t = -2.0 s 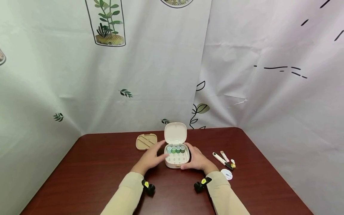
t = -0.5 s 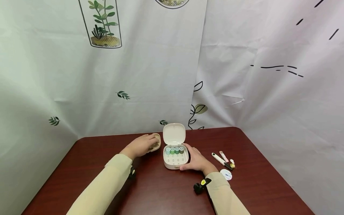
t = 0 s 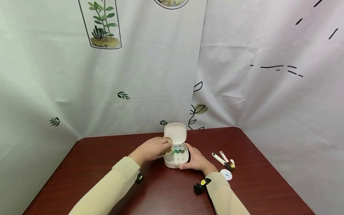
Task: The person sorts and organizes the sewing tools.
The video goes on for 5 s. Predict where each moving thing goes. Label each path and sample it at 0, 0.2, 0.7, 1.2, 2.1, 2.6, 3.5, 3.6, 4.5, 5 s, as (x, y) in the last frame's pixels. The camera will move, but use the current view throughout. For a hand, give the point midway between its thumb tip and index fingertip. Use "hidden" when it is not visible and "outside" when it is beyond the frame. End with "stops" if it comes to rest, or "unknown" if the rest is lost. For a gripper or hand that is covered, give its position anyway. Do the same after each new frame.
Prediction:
tan divider tray: (167, 148) (173, 150) (179, 156) (182, 158) (181, 155) (175, 156) stops
white thread snips with dark tip: (221, 161) (221, 161) (221, 161) (221, 161) (221, 161) (221, 161) hidden hidden (211, 152) (193, 147)
left hand: (164, 152) (170, 155) (179, 157) (181, 160) (177, 153) (166, 156) stops
right hand: (178, 157) (178, 156) (178, 156) (178, 156) (179, 157) (178, 157) (192, 150) (206, 148) (212, 155) (192, 150)

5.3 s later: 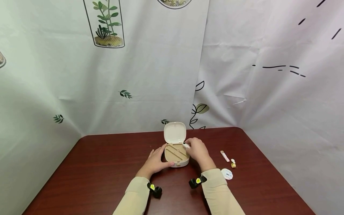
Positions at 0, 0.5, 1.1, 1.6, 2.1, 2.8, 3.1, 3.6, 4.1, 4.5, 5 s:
white thread snips with dark tip: (187, 146) (175, 148) (171, 148) (172, 148) (177, 151) stops
pink seam ripper: hidden hidden hidden hidden hidden hidden hidden (217, 151) (205, 145) (195, 142) (181, 145)
right hand: (185, 148) (172, 150) (168, 151) (167, 151) (185, 142) (219, 148) (221, 152) (217, 150) (204, 144) (193, 141) (178, 145)

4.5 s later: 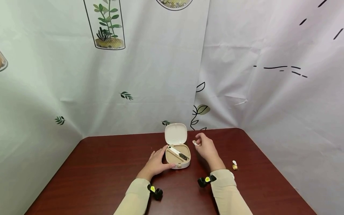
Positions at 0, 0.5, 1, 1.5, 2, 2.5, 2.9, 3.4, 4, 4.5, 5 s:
pink seam ripper: (196, 143) (182, 146) (179, 147) (178, 147) (181, 150) stops
gold thimble: (235, 167) (235, 167) (235, 167) (235, 167) (235, 167) (235, 167) (235, 167) (233, 164) (210, 154) (191, 150) (187, 150)
right hand: (194, 143) (179, 146) (176, 148) (175, 148) (188, 147) (218, 156) (230, 167) (231, 167) (208, 157) (190, 153) (184, 153)

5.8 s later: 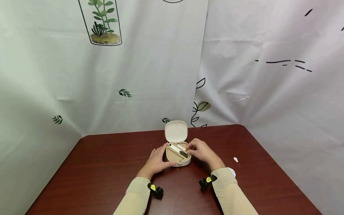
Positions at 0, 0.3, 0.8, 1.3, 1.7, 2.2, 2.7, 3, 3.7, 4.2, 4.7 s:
small white needle threader: (235, 159) (235, 159) (235, 159) (236, 159) (234, 158) (226, 153) (209, 147) (196, 143) (183, 145) stops
right hand: (185, 152) (189, 151) (223, 148) (238, 163) (237, 163) (228, 157) (210, 150) (197, 147) (182, 147) (181, 147) (185, 144)

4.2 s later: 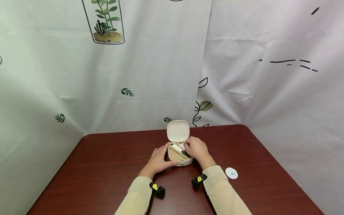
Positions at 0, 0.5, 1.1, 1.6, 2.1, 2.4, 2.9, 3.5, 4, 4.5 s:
round white needle case: (232, 173) (232, 173) (232, 173) (232, 173) (231, 171) (225, 165) (212, 152) (194, 146) (182, 147) (176, 153)
right hand: (183, 147) (187, 143) (215, 153) (228, 173) (229, 173) (222, 164) (210, 151) (194, 145) (181, 146) (175, 151)

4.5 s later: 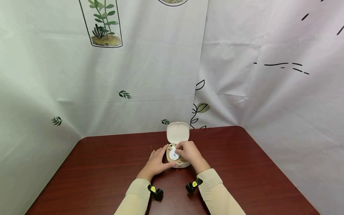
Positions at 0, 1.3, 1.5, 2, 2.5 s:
left hand: (169, 155) (156, 132) (158, 128) (162, 126) (164, 136)
right hand: (173, 153) (187, 123) (184, 124) (179, 125) (176, 135)

